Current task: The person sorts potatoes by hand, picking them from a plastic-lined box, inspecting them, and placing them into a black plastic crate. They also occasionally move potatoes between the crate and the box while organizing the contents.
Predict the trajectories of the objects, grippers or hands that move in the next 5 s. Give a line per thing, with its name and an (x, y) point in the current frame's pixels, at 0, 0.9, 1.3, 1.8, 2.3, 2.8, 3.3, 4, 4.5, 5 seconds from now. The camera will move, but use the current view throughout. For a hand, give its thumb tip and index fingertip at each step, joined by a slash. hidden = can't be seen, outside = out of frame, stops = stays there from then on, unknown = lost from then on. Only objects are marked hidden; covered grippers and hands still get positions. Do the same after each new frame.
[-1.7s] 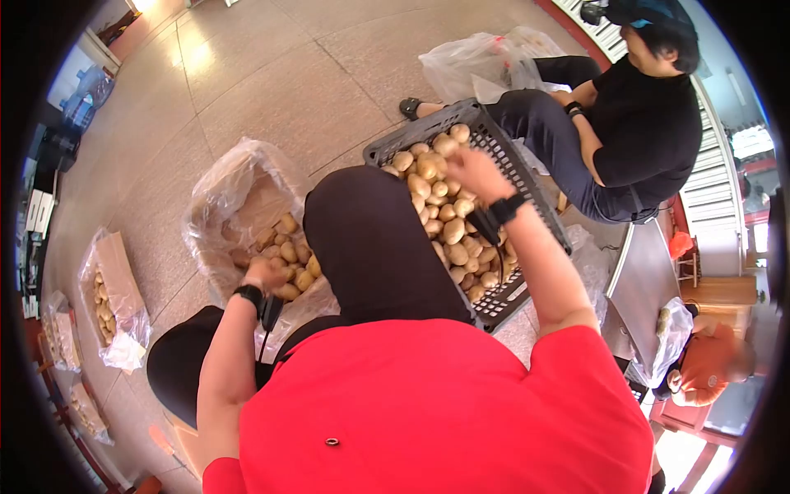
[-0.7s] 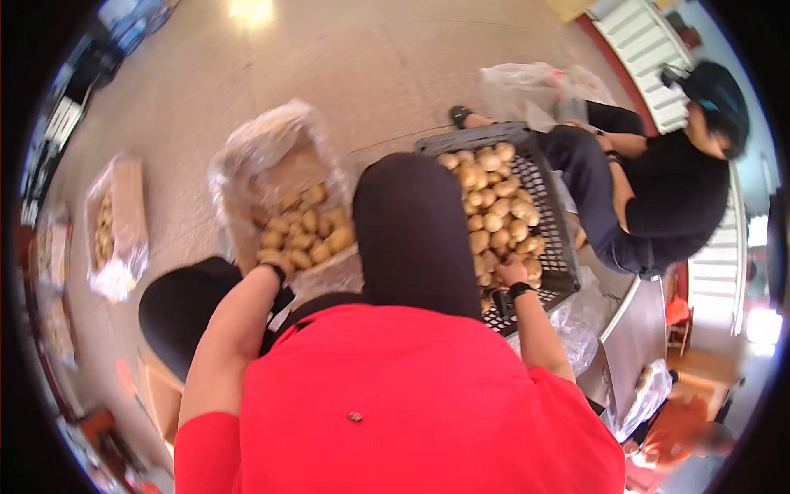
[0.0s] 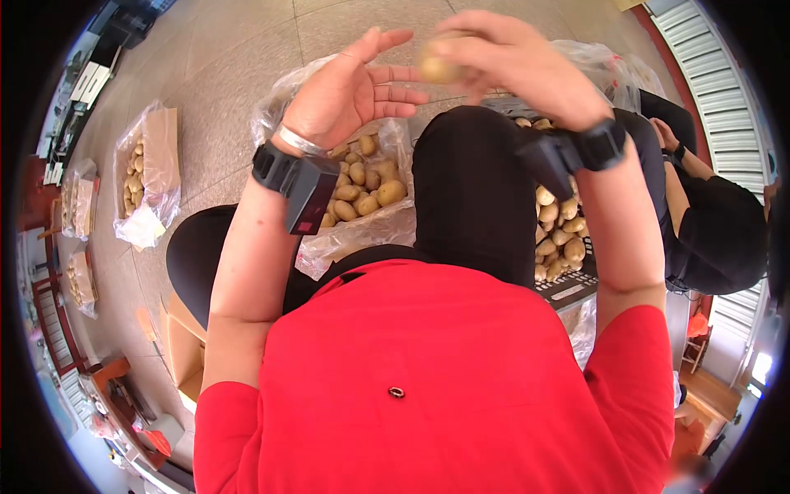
pale oval potato: hidden hidden hidden hidden hidden (562, 200) (449, 55) hidden hidden hidden
left hand: (382, 38)/(421, 50) (355, 212)/(346, 207) (361, 211)/(356, 208) (352, 208)/(349, 204) (339, 185)/(328, 185) (354, 137)/(352, 131) (428, 42)/(444, 38) (371, 201)/(366, 198) (351, 193)/(347, 187) (361, 188)/(355, 173)
right hand: (442, 44)/(435, 45) (541, 258)/(552, 254) (537, 267)/(549, 264) (551, 232)/(562, 225) (547, 233)/(562, 230) (559, 191)/(564, 190) (467, 54)/(462, 46) (564, 239)/(577, 233) (573, 243)/(574, 245) (568, 237)/(573, 240)

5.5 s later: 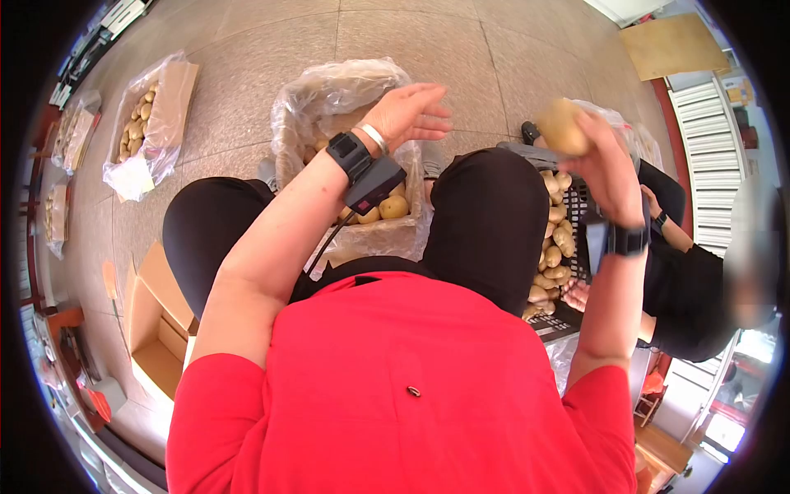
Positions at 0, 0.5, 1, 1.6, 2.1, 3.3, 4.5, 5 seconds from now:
round golden potato: (562, 127) (393, 131) (389, 190) (377, 116) stops
left hand: (440, 88)/(445, 93) (403, 113)/(403, 114) (399, 179)/(396, 176) (392, 196)/(392, 194) (381, 216)/(379, 206) (392, 174)/(387, 166) (386, 162)/(384, 174) (380, 188)/(380, 185)
right hand: (588, 117)/(563, 112) (546, 97)/(536, 89) (537, 261)/(532, 261) (537, 270)/(541, 272) (526, 296)/(536, 299) (518, 294)/(524, 295) (566, 196)/(567, 199) (548, 265)/(564, 261)

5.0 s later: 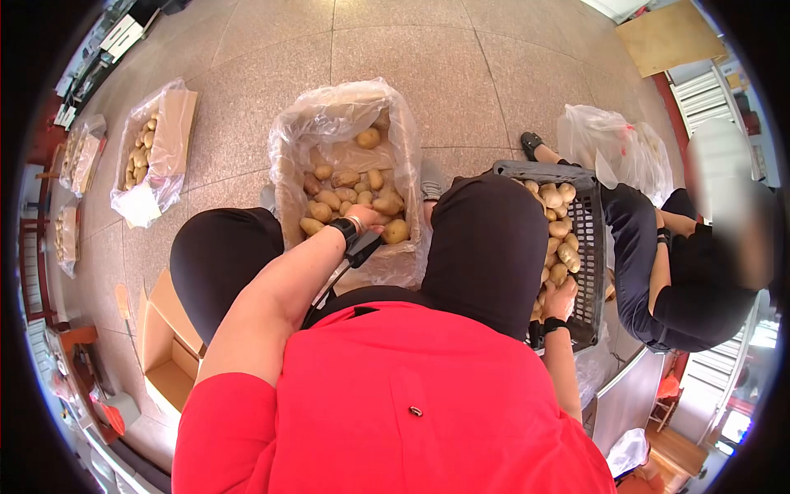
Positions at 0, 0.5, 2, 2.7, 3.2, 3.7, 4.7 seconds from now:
oval yellow potato: hidden hidden (482, 117) hidden hidden (368, 216) (348, 152)
left hand: (378, 213)/(379, 210) (392, 229)/(390, 223) (434, 99)/(448, 99) (372, 205)/(368, 195) (367, 230)/(370, 217) (376, 226)/(378, 209) (290, 117)/(290, 106)
right hand: (552, 283)/(569, 277) (550, 273)/(569, 267) (513, 108)/(513, 111) (540, 263)/(549, 260) (536, 326)/(543, 322) (528, 344)/(534, 345) (530, 352)/(534, 347)

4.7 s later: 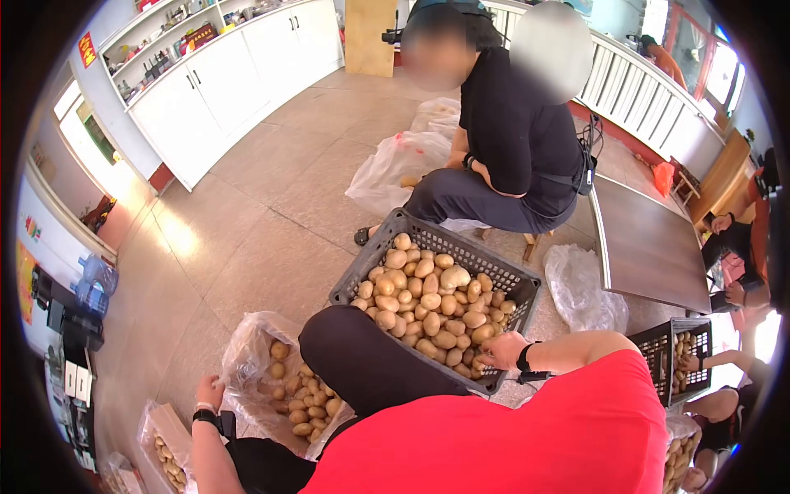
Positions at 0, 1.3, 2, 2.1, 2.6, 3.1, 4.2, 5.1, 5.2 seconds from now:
left hand: (220, 383)/(215, 377) (229, 388)/(228, 383) (207, 369)/(204, 373) (196, 367)/(197, 369) (192, 378)/(197, 381) unknown

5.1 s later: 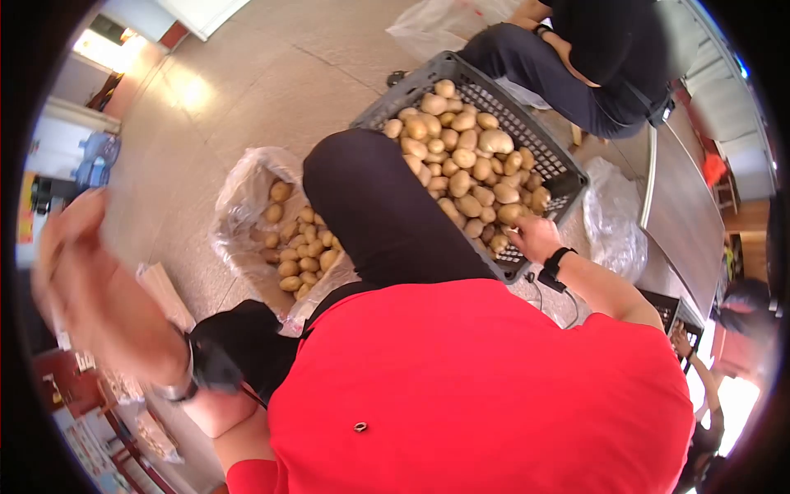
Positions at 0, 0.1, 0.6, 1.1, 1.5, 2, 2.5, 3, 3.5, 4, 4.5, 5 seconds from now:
small tan potato: hidden hidden hidden hidden hidden (428, 130) (274, 112) hidden hidden hidden hidden hidden
small yellow potato: hidden hidden hidden hidden hidden hidden hidden hidden hidden hidden (362, 91) (270, 188)
left hand: (82, 251)/(73, 204) (175, 162)/(181, 147) (321, 258)/(316, 253) (319, 257)/(314, 250) (305, 236)/(300, 228) (263, 158)/(265, 148) (286, 117)/(284, 104) (298, 277)/(297, 268) (280, 275)/(272, 267) (283, 274)/(280, 273) (272, 138)/(276, 131) (267, 181)/(269, 178)
right hand: (512, 232)/(519, 229) (513, 230)/(519, 227) (515, 175)/(527, 162) (500, 166)/(516, 153) (498, 169)/(506, 158) (435, 123)/(427, 121) (292, 81)/(287, 91) (471, 189)/(473, 177) (498, 200)/(497, 188) (494, 200)/(497, 186) (359, 106)/(359, 89) (353, 94)/(353, 85)

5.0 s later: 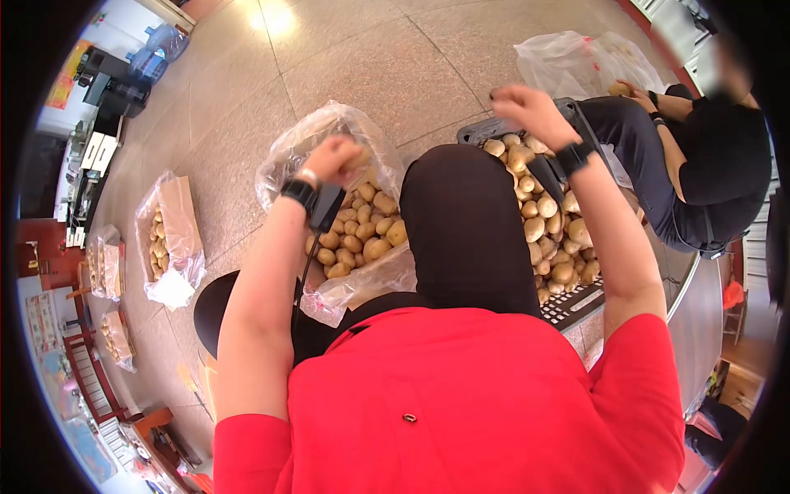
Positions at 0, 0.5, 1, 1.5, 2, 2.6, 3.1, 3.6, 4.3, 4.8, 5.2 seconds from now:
large pale potato: (583, 231) (583, 229) (583, 230) (573, 231) (554, 216) (347, 93) (334, 201) (315, 194) (311, 175) (313, 177) (311, 182)
left hand: (358, 149)/(357, 146) (332, 253)/(331, 252) (333, 251)/(338, 242) (349, 253)/(349, 237) (342, 163)/(341, 153) (329, 68)/(353, 67) (319, 188)/(321, 191) (299, 187)/(305, 191) (296, 170)/(303, 172) (304, 172)/(307, 175) (318, 197)/(315, 198)
right hand: (499, 110)/(497, 99) (583, 242)/(592, 226) (582, 245)/(598, 219) (569, 248)/(584, 223) (553, 218)/(567, 211) (357, 83)/(363, 61) (543, 241)/(542, 237) (534, 234)/(532, 226) (519, 203)/(517, 198) (515, 202)/(514, 198) (529, 245)/(528, 240)

